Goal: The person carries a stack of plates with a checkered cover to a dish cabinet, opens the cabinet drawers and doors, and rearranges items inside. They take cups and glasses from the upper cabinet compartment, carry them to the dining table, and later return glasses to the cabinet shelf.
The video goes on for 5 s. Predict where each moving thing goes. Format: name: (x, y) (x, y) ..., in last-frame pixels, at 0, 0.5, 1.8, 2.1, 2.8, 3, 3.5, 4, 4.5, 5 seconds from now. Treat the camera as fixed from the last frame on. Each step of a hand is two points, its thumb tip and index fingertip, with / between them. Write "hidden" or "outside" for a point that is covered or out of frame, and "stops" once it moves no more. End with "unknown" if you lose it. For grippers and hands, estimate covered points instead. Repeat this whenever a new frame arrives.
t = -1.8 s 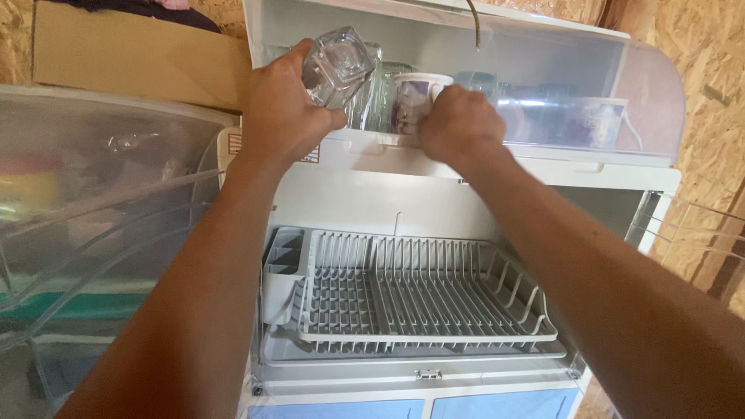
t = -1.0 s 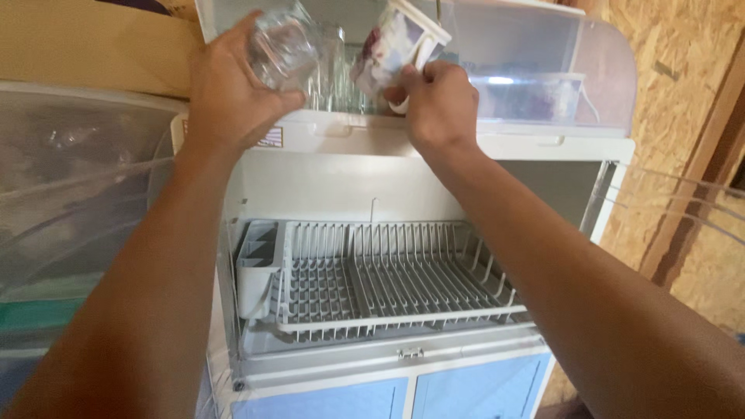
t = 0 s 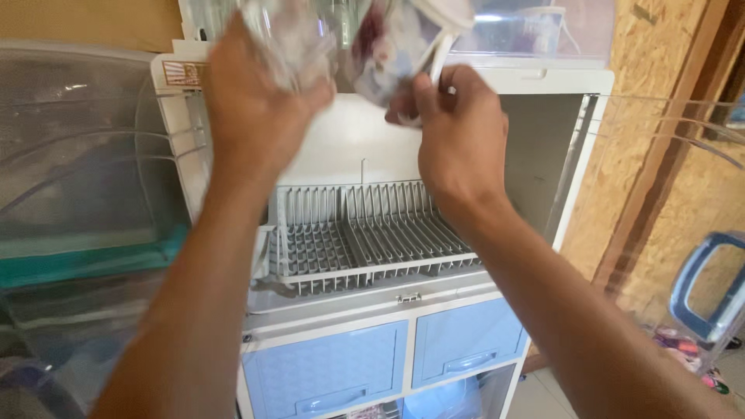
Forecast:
clear square-based glass: (291, 41) (318, 163) outside outside hidden hidden outside outside hidden hidden
white floral mug: (404, 49) (422, 137) outside outside hidden hidden hidden hidden hidden hidden
left hand: (332, 83)/(290, 23) (355, 205)/(332, 153) outside outside unknown
right hand: (423, 77)/(413, 97) (449, 189)/(439, 196) outside unknown

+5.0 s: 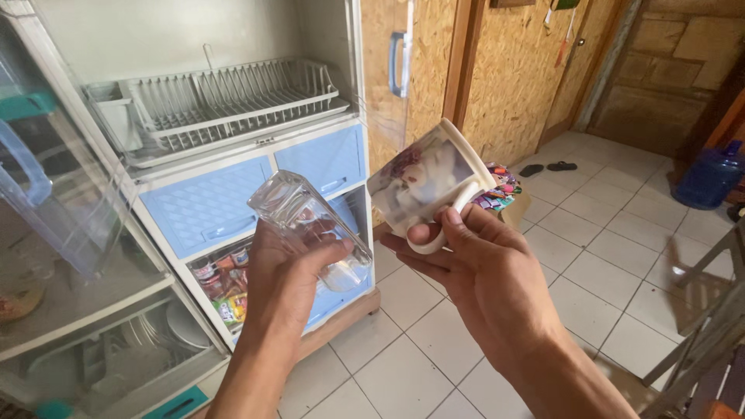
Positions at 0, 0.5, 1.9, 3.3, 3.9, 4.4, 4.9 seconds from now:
clear square-based glass: (310, 229) (392, 294) outside outside hidden hidden hidden
white floral mug: (427, 179) (531, 233) (568, 396) hidden hidden hidden hidden
left hand: (349, 243)/(314, 196) (437, 310)/(394, 265) outside/(377, 379) unknown
right hand: (454, 213)/(426, 223) (561, 275)/(531, 284) outside unknown

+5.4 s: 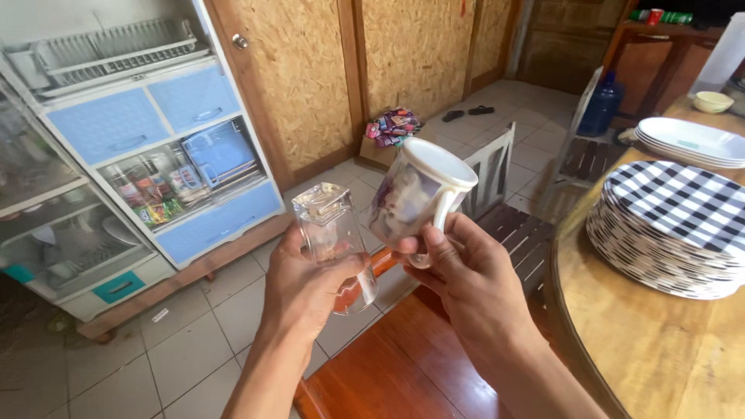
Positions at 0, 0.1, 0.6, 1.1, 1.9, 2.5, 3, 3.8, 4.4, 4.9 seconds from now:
clear square-based glass: (336, 247) (355, 244) (506, 243) (586, 270) (612, 298) (611, 302) (613, 302) (637, 311) stops
white floral mug: (420, 196) (442, 193) (581, 192) (686, 209) (658, 288) (638, 301) (653, 296) (703, 294) (703, 294) hidden
left hand: (369, 256)/(338, 236) (386, 255)/(357, 236) (539, 252)/(497, 231) (617, 267)/(568, 259) (595, 284)/(654, 313) (593, 296)/(656, 313) (589, 303)/(658, 327) (630, 343)/(636, 347) (571, 351)/(575, 347) (390, 392)/(385, 371)
right hand: (431, 225)/(408, 222) (450, 226)/(426, 224) (583, 230)/(554, 230) (681, 237)/(650, 246) (676, 327)/(649, 320) (647, 337)/(627, 330) (676, 344)/(645, 338) (701, 361)/(673, 369) (633, 351)/(618, 364) (455, 340)/(450, 335)

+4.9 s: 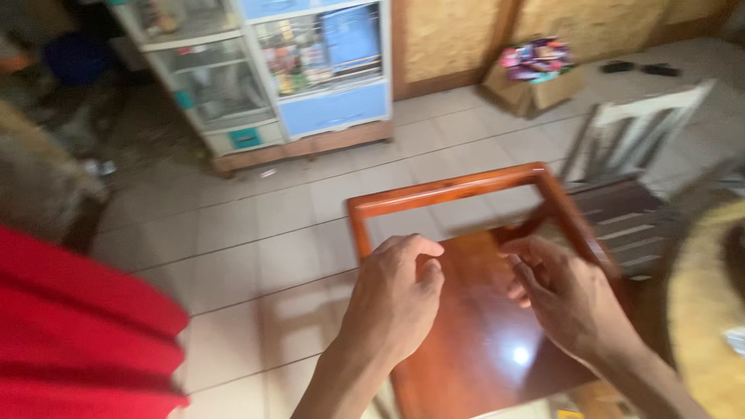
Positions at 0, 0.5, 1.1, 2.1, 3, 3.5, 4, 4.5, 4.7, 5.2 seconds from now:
left hand: (431, 262)/(433, 250) (228, 267)/(240, 255) (192, 128)/(209, 121) outside outside outside outside outside outside outside
right hand: (509, 258)/(506, 255) (326, 240)/(322, 223) (285, 121)/(288, 123) (239, 10)/(243, 17) outside outside outside outside outside outside

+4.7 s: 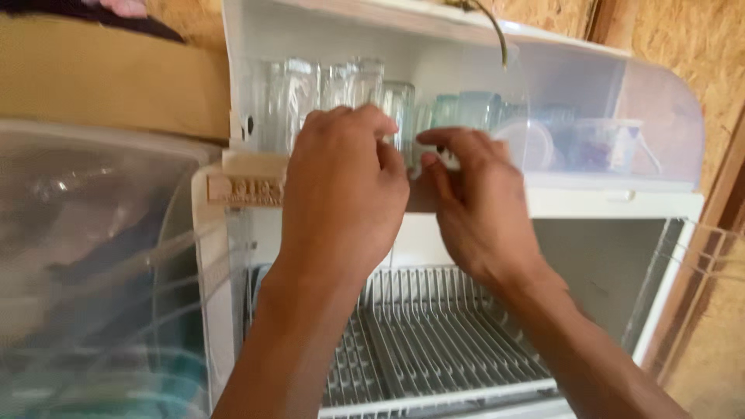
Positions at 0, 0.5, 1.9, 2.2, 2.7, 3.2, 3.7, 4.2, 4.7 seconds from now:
clear square-based glass: (364, 93) (364, 93) (412, 103) (421, 96) (489, 142) (556, 169) (551, 172) (560, 181) (666, 244)
clear round ribbed glass: (397, 113) (397, 113) (397, 113) (397, 113) (397, 113) (397, 113) (397, 113) (444, 132) (460, 140)
left hand: (384, 143)/(389, 133) (366, 142)/(361, 147) (346, 127)/(332, 133) (347, 131)/(334, 140) (352, 136)/(331, 142) (364, 130)/(352, 120) (387, 131)/(378, 133) (426, 128)/(397, 127) (410, 103)/(387, 118)
right hand: (432, 157)/(424, 141) (364, 124)/(395, 107) (387, 73)/(400, 101) (397, 75)/(406, 98) (466, 96)/(449, 132) (491, 127)/(446, 150) (502, 142)/(458, 154) (510, 147)/(465, 156) (582, 168)/(527, 161)

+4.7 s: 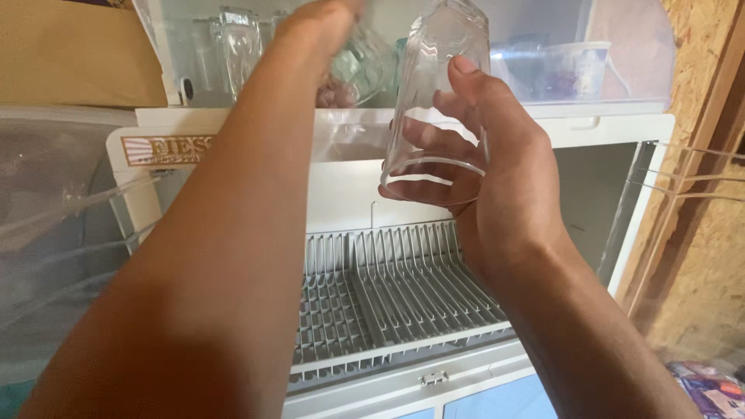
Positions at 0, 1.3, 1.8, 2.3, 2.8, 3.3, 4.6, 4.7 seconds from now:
clear square-based glass: (438, 105) (728, 350) hidden hidden hidden hidden hidden hidden
left hand: (346, 44)/(328, 64) outside/(391, 120) unknown

